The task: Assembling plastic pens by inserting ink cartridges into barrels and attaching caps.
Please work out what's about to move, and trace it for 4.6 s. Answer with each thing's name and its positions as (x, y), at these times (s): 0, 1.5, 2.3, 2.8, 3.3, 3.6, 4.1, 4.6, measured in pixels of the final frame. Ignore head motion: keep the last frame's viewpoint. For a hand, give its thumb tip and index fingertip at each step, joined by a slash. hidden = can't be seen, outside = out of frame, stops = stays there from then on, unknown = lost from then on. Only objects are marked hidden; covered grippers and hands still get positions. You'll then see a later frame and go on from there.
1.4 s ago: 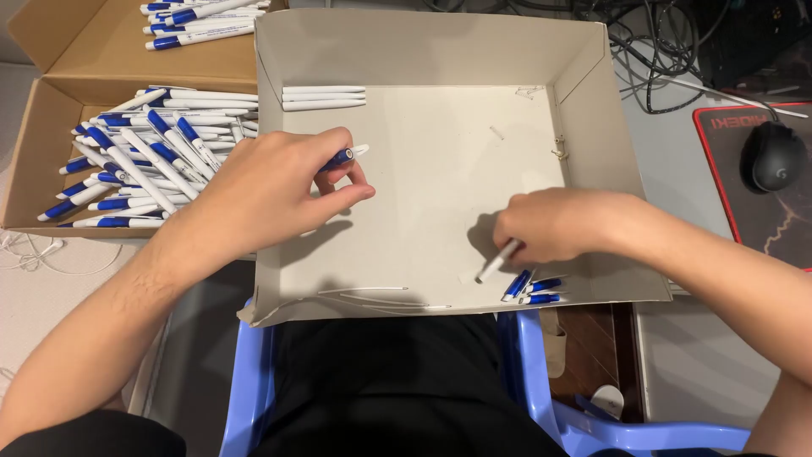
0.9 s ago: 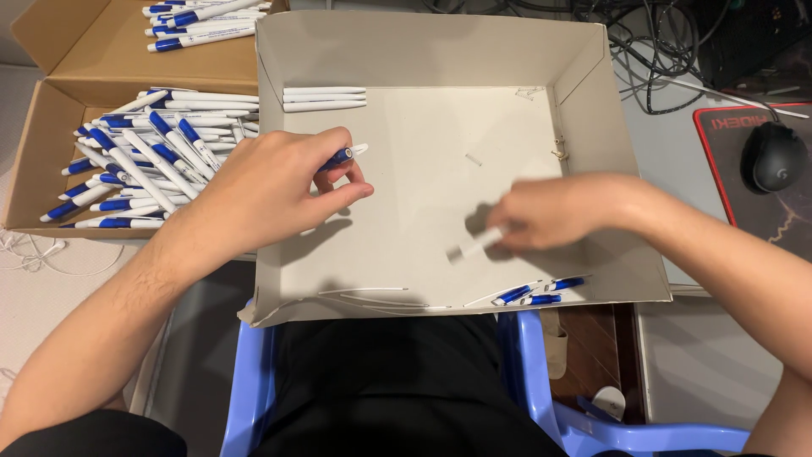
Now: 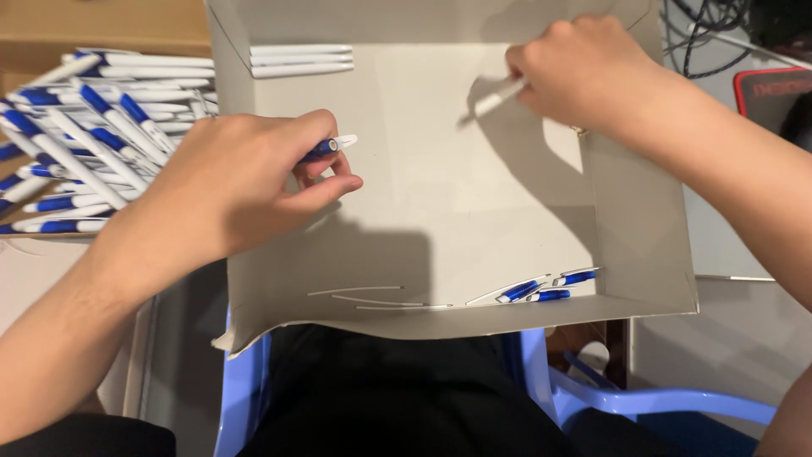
white pen barrel: (497, 98) (480, 303) (374, 288) (359, 195) (282, 47) (283, 52) hidden hidden
blue pen cap with white clip: (327, 147) (335, 167) (338, 145) (312, 120) (215, 76) (187, 77) (254, 98) (321, 84)
thin white ink refill: (497, 291) (455, 290) (380, 271) (386, 291) stops
left hand: (345, 183)/(301, 181) (346, 182)/(299, 182) (351, 166)/(303, 171) (340, 147)/(296, 145) (211, 94)/(242, 113) (178, 89)/(221, 125) (254, 109)/(252, 89) (317, 110)/(305, 98)
right hand: (533, 86)/(528, 78) (494, 286)/(468, 267) (391, 272)/(397, 271) (386, 194)/(381, 206) (344, 36)/(329, 42) (343, 47)/(335, 50) (297, 42)/(301, 53) (378, 143)/(361, 146)

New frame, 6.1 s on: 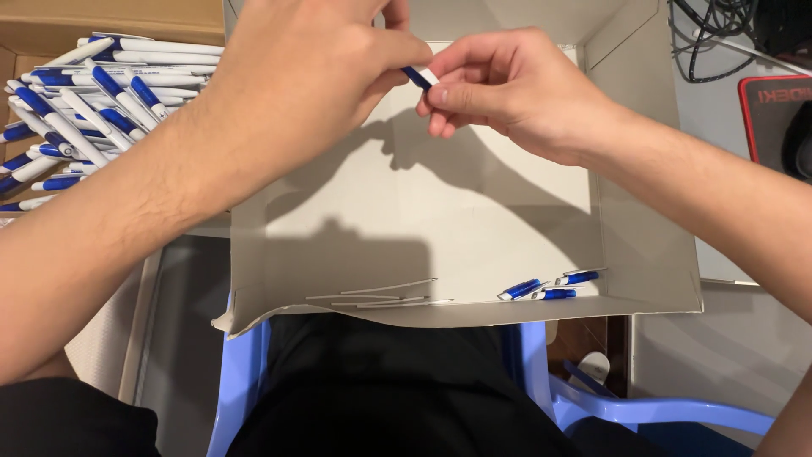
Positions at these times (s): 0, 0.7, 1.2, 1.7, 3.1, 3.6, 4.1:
blue pen cap with white clip: (420, 77) (387, 103) (434, 207) (462, 257) (522, 267) stops
left hand: (406, 63)/(401, 71) (367, 107)/(353, 110) (415, 211)/(409, 200) (418, 239)/(427, 256) unknown
right hand: (432, 97)/(424, 83) (606, 74)/(608, 91) (610, 106)/(609, 126) (529, 149)/(561, 149) (531, 109)/(535, 121) (527, 91)/(535, 101) (525, 92)/(532, 104)

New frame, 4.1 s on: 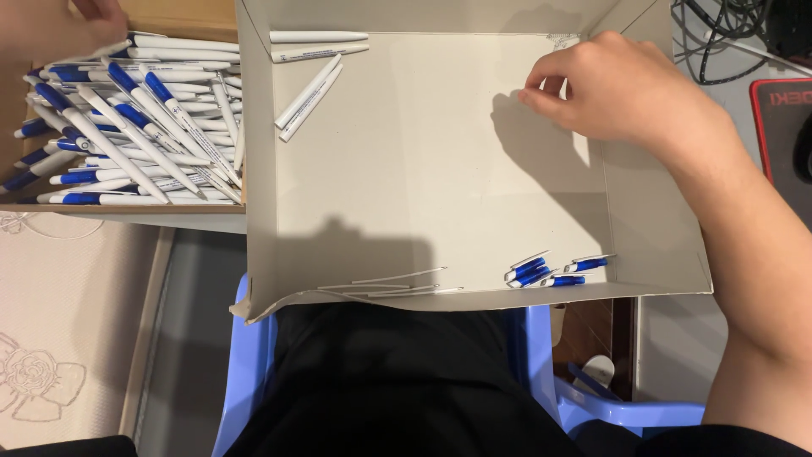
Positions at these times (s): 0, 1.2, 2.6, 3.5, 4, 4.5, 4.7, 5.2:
white pen barrel: hidden (495, 137) (479, 154) (484, 159) (480, 165) (479, 167) (480, 171) (481, 174)
blue pen cap with white clip: hidden hidden (408, 154) (411, 159) (415, 174) (409, 171) (410, 174) (410, 186)
left hand: (114, 30)/(118, 38) (434, 158)/(444, 130) (414, 168)/(414, 146) (412, 172)/(406, 152) (417, 182)/(386, 207) (414, 196)/(422, 165) (408, 189)/(413, 171) (417, 207)/(414, 187)
right hand: (530, 92)/(537, 104) (518, 147)/(513, 183) (507, 154)/(503, 170) (510, 159)/(525, 179) (503, 164)/(532, 175) (499, 167)/(507, 176) (500, 170)/(512, 185) (496, 184)/(502, 174)

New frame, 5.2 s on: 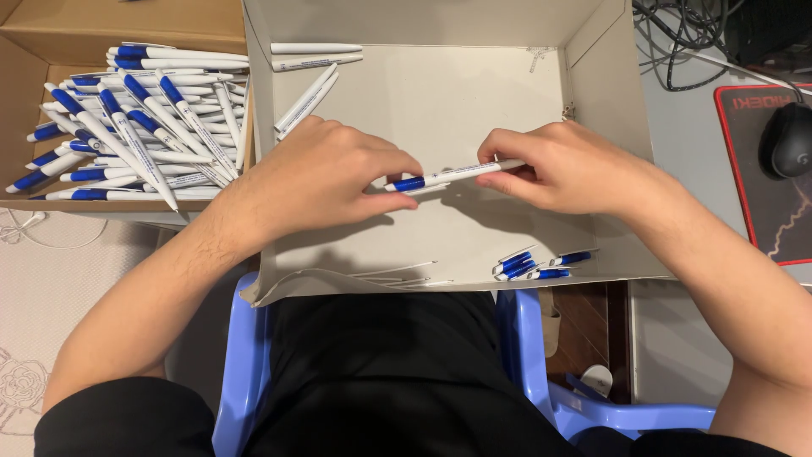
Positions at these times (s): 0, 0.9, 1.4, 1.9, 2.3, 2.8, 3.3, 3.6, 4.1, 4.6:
left hand: (412, 201)/(409, 184) (412, 191)/(382, 198) (412, 190)/(386, 198) (413, 193)/(391, 198) (413, 195)/(400, 198) (412, 193)/(394, 199) (412, 194)/(395, 201) (412, 195)/(399, 200) (411, 194)/(392, 202) (411, 197)/(394, 204)
right hand: (486, 182)/(492, 173) (485, 191)/(485, 174) (485, 183)/(486, 180) (487, 179)/(487, 184) (486, 179)/(484, 181) (486, 186)/(494, 181) (487, 181)/(496, 182) (494, 171)/(504, 192) (486, 191)/(492, 179) (488, 197)/(491, 186)

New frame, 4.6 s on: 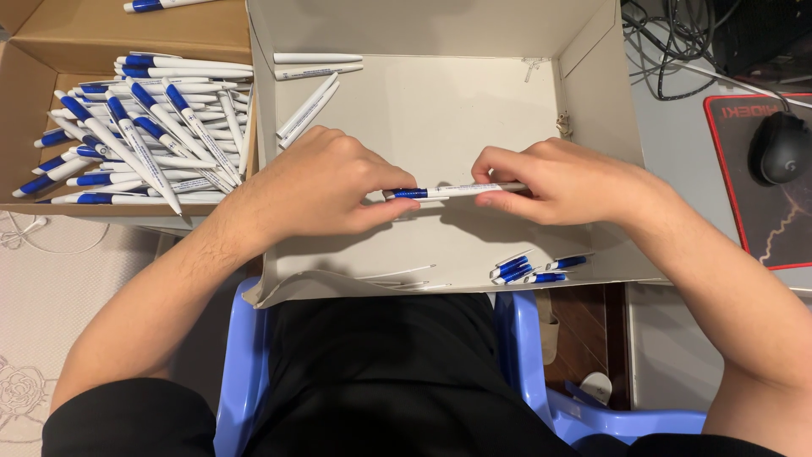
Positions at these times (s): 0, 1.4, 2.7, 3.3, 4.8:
white pen barrel: (475, 189) (478, 196) (493, 182) (487, 180) hidden
blue pen cap with white clip: (409, 193) (410, 199) (399, 184) (402, 175) (455, 159)
left hand: (410, 200)/(394, 208) (411, 205)/(401, 207) (388, 194)/(399, 185) (386, 176)/(411, 171) (441, 177)/(469, 152)
right hand: (485, 202)/(488, 191) (482, 211)/(481, 195) (496, 192)/(487, 186) (497, 188)/(482, 185) (455, 188)/(438, 195)

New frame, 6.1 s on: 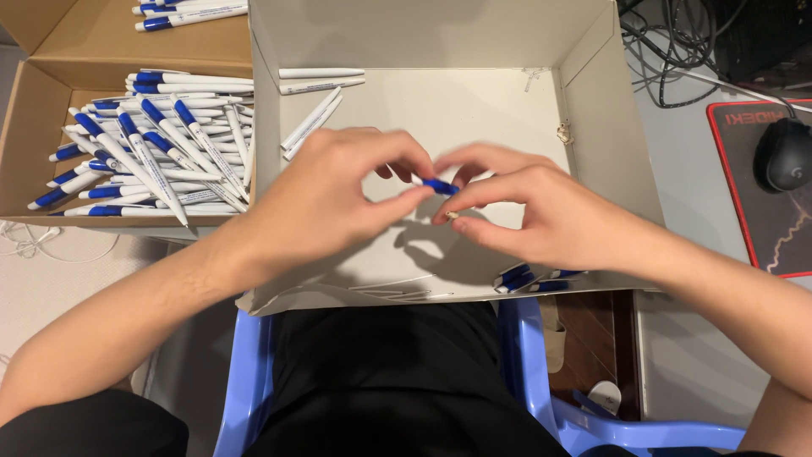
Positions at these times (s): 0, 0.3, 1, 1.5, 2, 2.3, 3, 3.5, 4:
blue pen cap with white clip: (436, 185) (442, 196) (492, 213) (545, 242) (555, 257) (562, 266) stops
left hand: (430, 197)/(432, 186) (437, 215)/(447, 191) (332, 220)/(314, 232) (304, 221)/(306, 238) (329, 222)/(319, 235) (381, 197)/(359, 201) (442, 194)/(426, 175) (425, 225)/(423, 215) (422, 219)/(424, 199)
right hand: (456, 226)/(433, 222) (453, 224)/(440, 226) (529, 226)/(491, 230) (560, 243)/(545, 248) (548, 258)/(565, 263) (509, 186)/(520, 192) (534, 114)/(533, 124) (580, 120)/(558, 129) (492, 205)/(491, 193)

